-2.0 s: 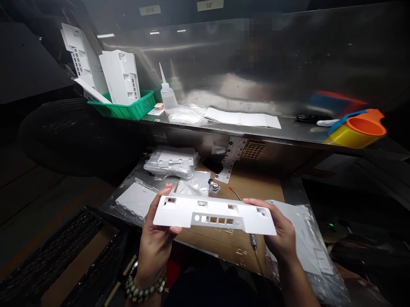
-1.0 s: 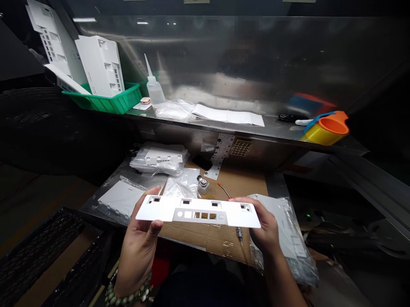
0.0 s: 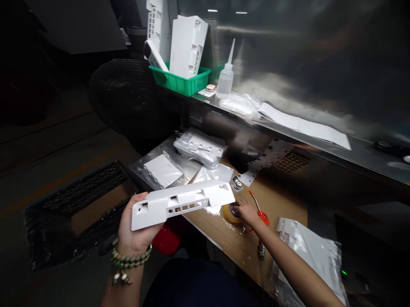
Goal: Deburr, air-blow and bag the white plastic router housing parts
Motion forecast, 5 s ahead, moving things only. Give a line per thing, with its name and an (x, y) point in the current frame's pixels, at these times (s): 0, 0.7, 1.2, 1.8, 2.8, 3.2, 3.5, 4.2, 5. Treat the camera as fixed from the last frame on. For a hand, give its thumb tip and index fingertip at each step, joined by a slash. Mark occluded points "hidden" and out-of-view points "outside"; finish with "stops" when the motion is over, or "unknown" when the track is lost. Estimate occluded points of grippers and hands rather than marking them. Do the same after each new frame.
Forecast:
white router housing: (207, 210) (188, 190) (186, 192) (192, 192) (199, 198) (205, 194) (198, 182) (190, 187) (189, 195)
small white wipe: hidden (185, 216) (186, 217) (192, 219) (176, 232) (233, 216) (229, 223) (235, 216) (246, 194)
right hand: (231, 208)/(233, 207) (191, 222)/(185, 213) (191, 221)/(186, 215) (197, 224)/(192, 216) (184, 236)/(176, 230) (231, 224)/(230, 220) (231, 227)/(230, 221) (236, 222)/(237, 215) (249, 196)/(246, 193)

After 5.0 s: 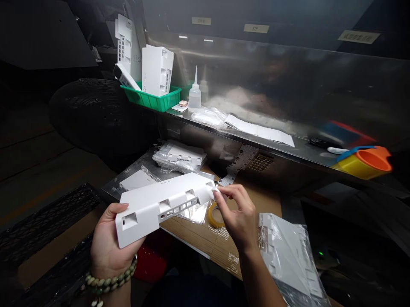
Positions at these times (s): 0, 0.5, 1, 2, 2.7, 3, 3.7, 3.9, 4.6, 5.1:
white router housing: (167, 205) (166, 201) (178, 199) (179, 204) (173, 195) (176, 197) (171, 188) (178, 196) (177, 205) (183, 208)
small white wipe: (216, 194) (211, 187) (196, 225) (175, 264) (244, 223) (216, 221) (248, 195) (231, 192) (234, 194) (252, 195)
left hand: (133, 206)/(137, 188) (134, 214)/(135, 188) (142, 198)/(150, 186) (145, 204)/(151, 191) (137, 197)/(144, 187) (142, 197)/(147, 187) (107, 197)/(136, 178) (114, 202)/(143, 184) (107, 207)/(137, 185) (164, 214)/(165, 206)
right hand: (218, 194)/(216, 193) (211, 194)/(208, 192) (196, 224)/(195, 222) (176, 264)/(174, 258) (244, 225)/(245, 219) (214, 226)/(213, 221) (249, 195)/(248, 194) (233, 190)/(228, 190) (235, 194)/(227, 196) (252, 196)/(251, 194)

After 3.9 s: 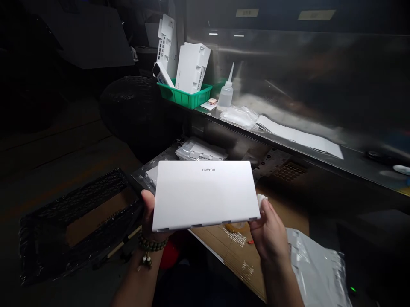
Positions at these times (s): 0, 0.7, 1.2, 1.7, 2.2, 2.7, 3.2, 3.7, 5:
white router housing: (205, 194) (204, 204) (210, 208) (227, 216) (209, 202) (206, 201) (194, 194) (188, 198) (189, 216)
small white wipe: (261, 200) (263, 203) (284, 207) (277, 209) (278, 203) (194, 237) (245, 209) (245, 208) (232, 190)
left hand: (147, 190)/(173, 177) (142, 194)/(167, 177) (192, 211)/(193, 202) (180, 221)/(201, 211) (186, 201)/(198, 191) (196, 196)/(190, 178) (175, 193)/(175, 179) (166, 195)/(164, 178) (179, 213)/(173, 188)
right hand: (265, 198)/(258, 197) (268, 203)/(257, 204) (288, 209)/(285, 206) (282, 211)/(272, 217) (270, 207)/(273, 201) (198, 238)/(191, 235) (243, 216)/(242, 211) (251, 212)/(247, 208) (231, 192)/(230, 190)

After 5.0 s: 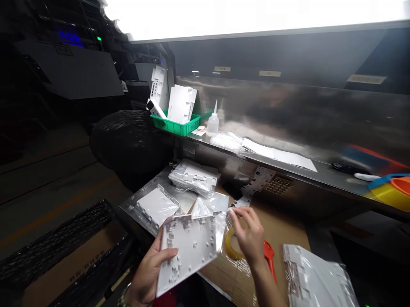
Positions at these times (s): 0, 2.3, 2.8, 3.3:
white router housing: (190, 247) hidden hidden (179, 263)
small white wipe: (230, 211) (236, 239) stops
red air blow gun: (268, 254) hidden hidden (282, 257)

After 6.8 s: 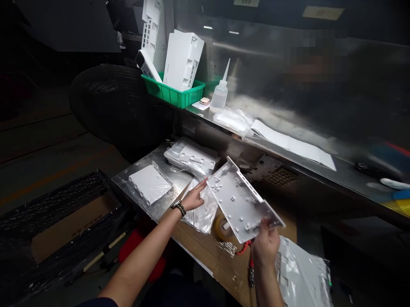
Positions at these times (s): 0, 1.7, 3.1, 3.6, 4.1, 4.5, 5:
white router housing: hidden (224, 240) hidden hidden (159, 190) stops
white router housing: hidden hidden hidden hidden outside (294, 293) (285, 279)
clear plastic bag: (201, 207) (214, 258) hidden hidden (159, 190) stops
left hand: (204, 199)/(207, 183) (201, 259)/(209, 255) unknown

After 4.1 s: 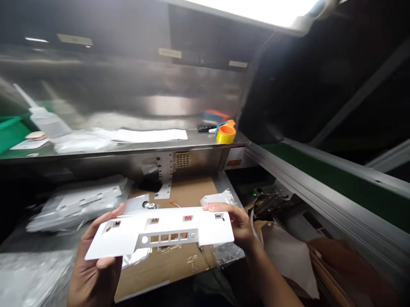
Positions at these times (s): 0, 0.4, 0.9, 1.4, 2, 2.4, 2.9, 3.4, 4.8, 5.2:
white router housing: (161, 232) (129, 251) (134, 245) (115, 243) (105, 259) (101, 260) (110, 258) (120, 258) outside outside
left hand: (114, 249)/(118, 211) (53, 292)/(61, 249) outside/(42, 272) outside/(57, 249) outside/(18, 291) outside/(44, 269) (33, 285)/(55, 266) (57, 301)/(66, 294) outside outside
right hand: (215, 222)/(211, 211) (185, 226)/(181, 216) (177, 222)/(175, 210) (178, 224)/(177, 202) (186, 231)/(174, 224) (178, 236)/(170, 226) (174, 238)/(167, 229) (172, 229)/(167, 222) unknown

